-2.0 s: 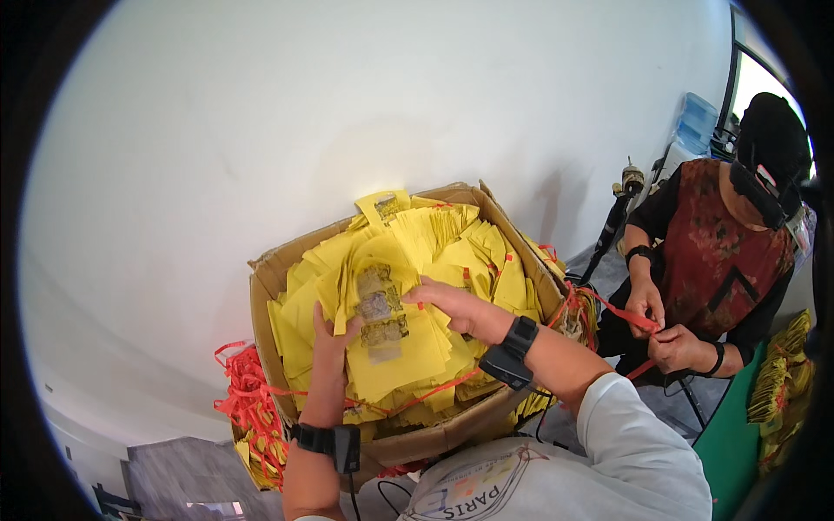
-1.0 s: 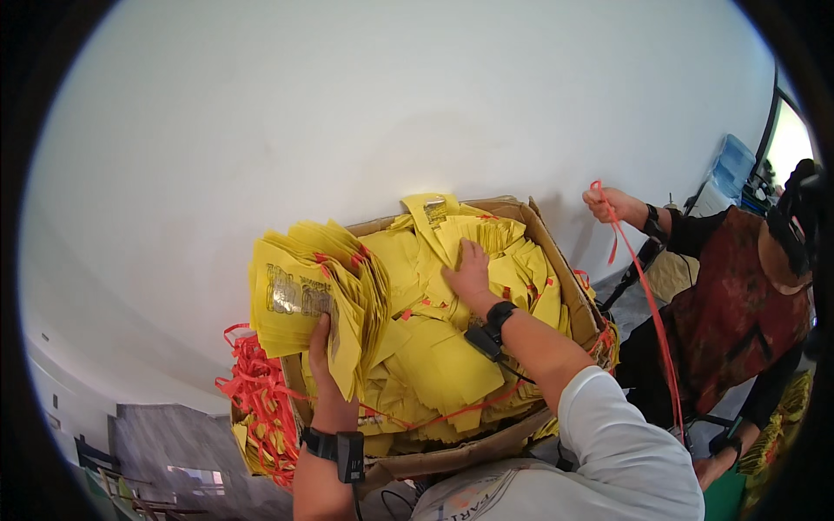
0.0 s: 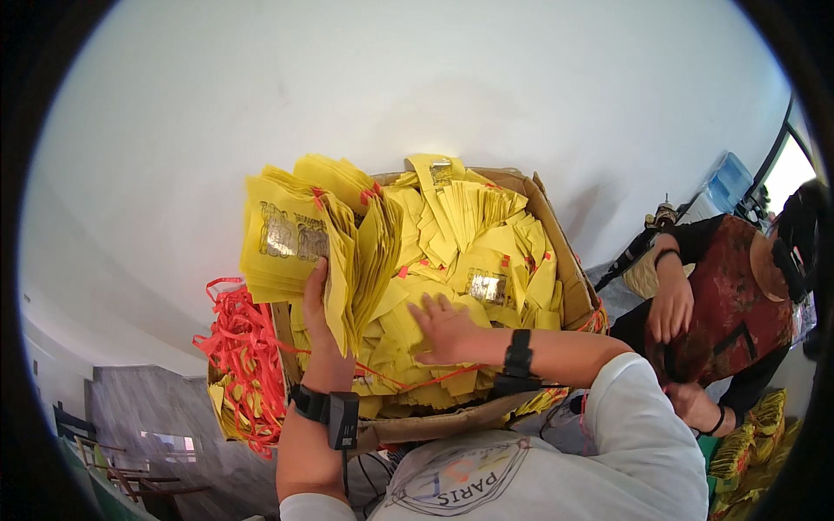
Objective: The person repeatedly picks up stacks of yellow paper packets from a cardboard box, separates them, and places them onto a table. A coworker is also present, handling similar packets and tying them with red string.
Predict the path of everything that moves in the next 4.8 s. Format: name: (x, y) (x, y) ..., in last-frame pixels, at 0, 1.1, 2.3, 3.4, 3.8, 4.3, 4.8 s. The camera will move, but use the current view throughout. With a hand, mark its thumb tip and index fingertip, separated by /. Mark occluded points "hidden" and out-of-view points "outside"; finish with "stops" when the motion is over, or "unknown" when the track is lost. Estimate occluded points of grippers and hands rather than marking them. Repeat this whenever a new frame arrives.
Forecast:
thick stack of yellow paper packets: (322, 241) (332, 252) (481, 305) (470, 265) (459, 256) (458, 273) (498, 247)
small stack of foil-printed yellow packets: (485, 281) (460, 285) (533, 174) hidden hidden hidden hidden
left hand: (314, 273)/(336, 253) (327, 276)/(345, 260) (467, 304)/(462, 295) (458, 274)/(452, 264) (456, 271)/(447, 265) (450, 273)/(437, 269) (492, 249)/(491, 249)
right hand: (419, 358)/(415, 303) (483, 300)/(481, 268) (576, 210)/(578, 198) (534, 285)/(520, 276) (530, 215)/(517, 227) (495, 247)/(496, 232) (550, 222)/(542, 214)

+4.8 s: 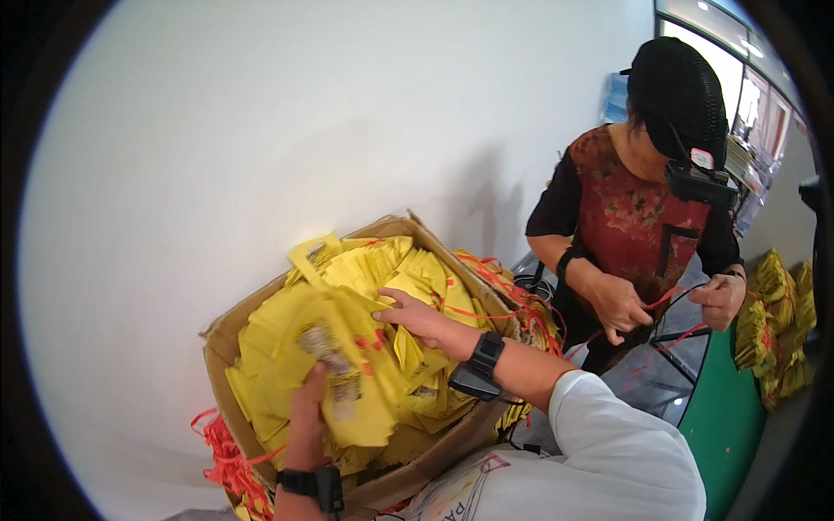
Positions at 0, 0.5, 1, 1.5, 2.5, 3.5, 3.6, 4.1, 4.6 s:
thick stack of yellow paper packets: (332, 358) (358, 393) (350, 400) (338, 419) (334, 422) (333, 429) (332, 430) (327, 429) (318, 434)
left hand: (321, 367)/(332, 358) (322, 395)/(334, 384) (314, 388)/(322, 383) (309, 402)/(310, 389) (317, 405)/(252, 388) (324, 446)/(320, 420) (331, 447)/(329, 418) (321, 443)/(323, 412) (323, 447)/(322, 426)
right hand: (376, 308)/(381, 292) (388, 338)/(374, 348) (366, 359)/(353, 370) (347, 390)/(348, 374) (355, 392)/(357, 369) (368, 396)/(352, 374) (364, 395)/(351, 374) (349, 389)/(344, 375) (326, 407)/(326, 389)

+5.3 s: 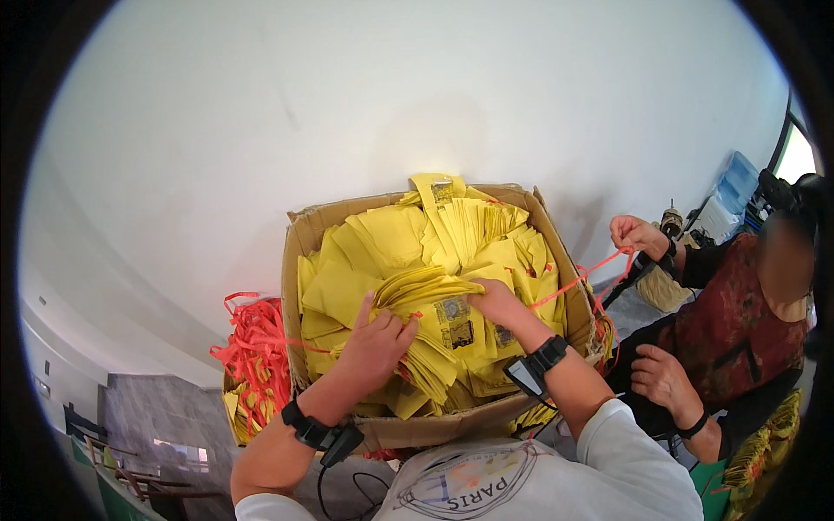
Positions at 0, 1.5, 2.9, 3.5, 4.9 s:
thick stack of yellow paper packets: (424, 326) (478, 278) (444, 292) (463, 286) (460, 296)
left hand: (397, 347)/(408, 326) (460, 302)/(450, 281) (444, 301)/(424, 270) (430, 293)/(415, 262) (435, 295)/(414, 267)
right hand: (464, 297)/(460, 286) (503, 281)/(493, 268) (488, 273)/(470, 270) (490, 278)/(476, 273) (472, 295)/(472, 275)

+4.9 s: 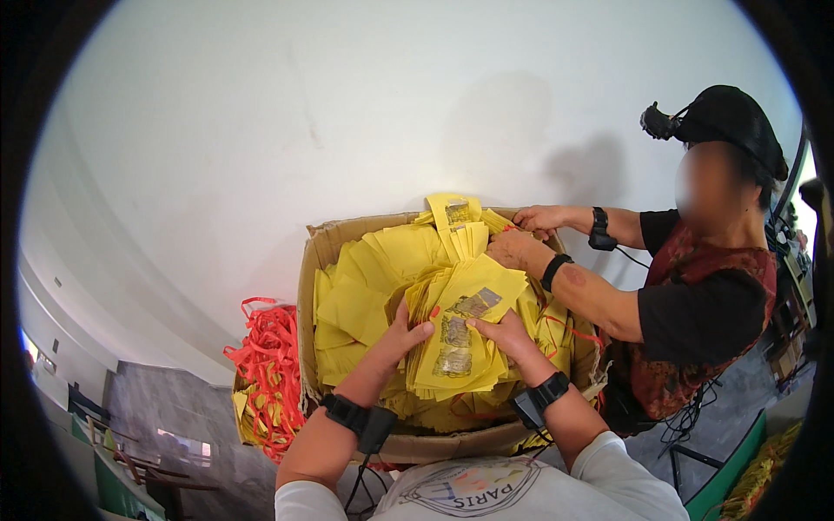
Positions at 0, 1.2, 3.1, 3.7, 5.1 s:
thick stack of yellow paper packets: (459, 323) (319, 268) (430, 326) (433, 305) (463, 304)
left hand: (432, 323)/(418, 292) (321, 302)/(324, 285) (407, 318)/(413, 304) (399, 328)/(404, 306) (440, 293)/(436, 298)
right hand: (471, 322)/(473, 302) (487, 301)/(487, 286) (481, 299)/(466, 290) (480, 308)/(471, 297) (530, 281)/(513, 275)

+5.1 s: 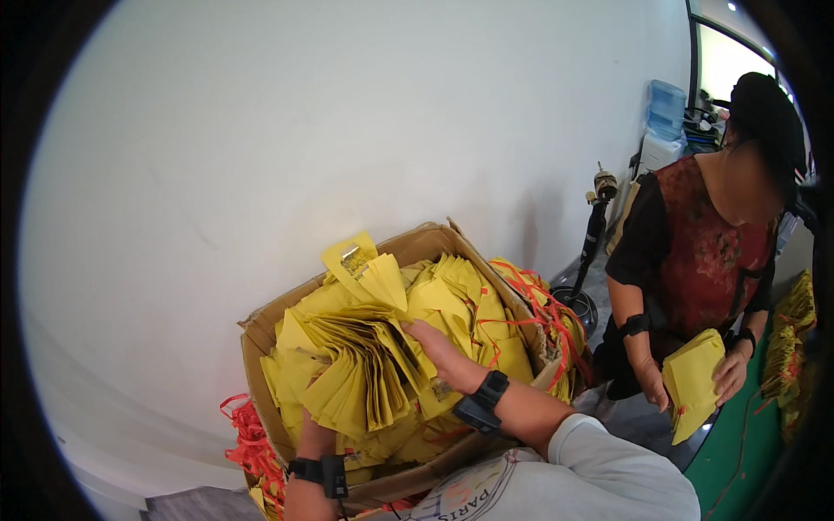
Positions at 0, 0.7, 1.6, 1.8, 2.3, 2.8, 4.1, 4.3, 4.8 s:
thick stack of yellow paper packets: (354, 367) (334, 373) (356, 375) (354, 379) (359, 378) (316, 365) (347, 381) (349, 381) (339, 380)
left hand: (333, 364)/(334, 368) (316, 374)/(320, 376) (320, 375)/(317, 377) (323, 375)/(321, 378) (319, 378)/(320, 377) (294, 384)/(297, 383) (309, 376)/(312, 375) (312, 377)/(313, 376) (311, 384)/(318, 372)
right hand: (406, 325)/(393, 323) (398, 341)/(383, 333) (384, 349)/(375, 341) (383, 354)/(376, 344) (385, 342)/(374, 340) (408, 312)/(395, 319) (379, 347)/(370, 341) (381, 341)/(368, 337) (373, 357)/(359, 345)

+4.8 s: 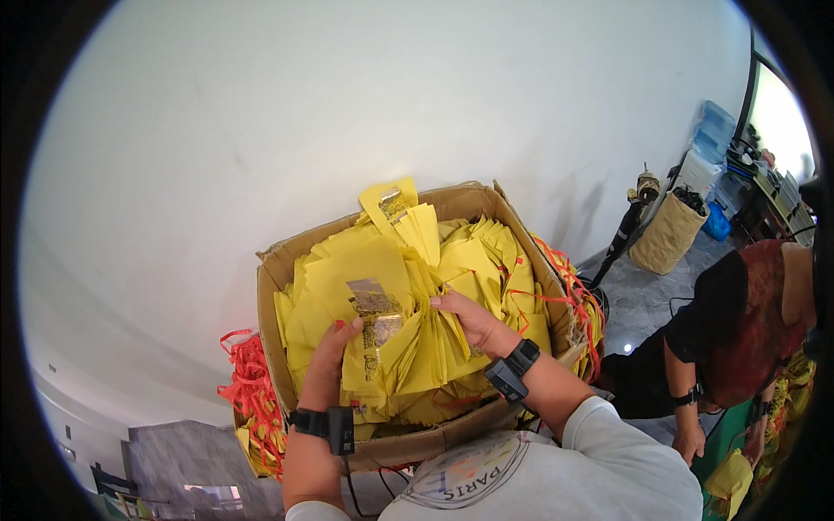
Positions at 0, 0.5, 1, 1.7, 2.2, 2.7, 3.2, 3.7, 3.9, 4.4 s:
thick stack of yellow paper packets: (388, 319) (384, 328) (323, 302) (282, 293) (285, 289) (290, 289) (294, 290) (279, 290) (276, 295) (281, 297)
fanned bunch of yellow paper packets: (405, 219) (405, 219) (405, 219) (390, 223) (415, 218) (470, 189) (448, 214) (415, 255) (406, 271) (404, 308)
left hand: (359, 319)/(363, 308) (365, 326)/(371, 312) (305, 332)/(309, 315) (273, 329)/(273, 310) (282, 332)/(277, 313) (291, 334)/(279, 315) (304, 340)/(282, 317) (300, 345)/(270, 322) (301, 349)/(269, 326) (288, 352)/(270, 320)
right hand: (433, 297)/(414, 285) (435, 307)/(413, 311) (440, 261)/(428, 253) (393, 270)/(424, 236) (447, 239)/(446, 224) (510, 215)/(511, 200) (489, 251)/(476, 250) (458, 275)/(456, 263) (455, 293)/(453, 270) (449, 294)/(431, 277)

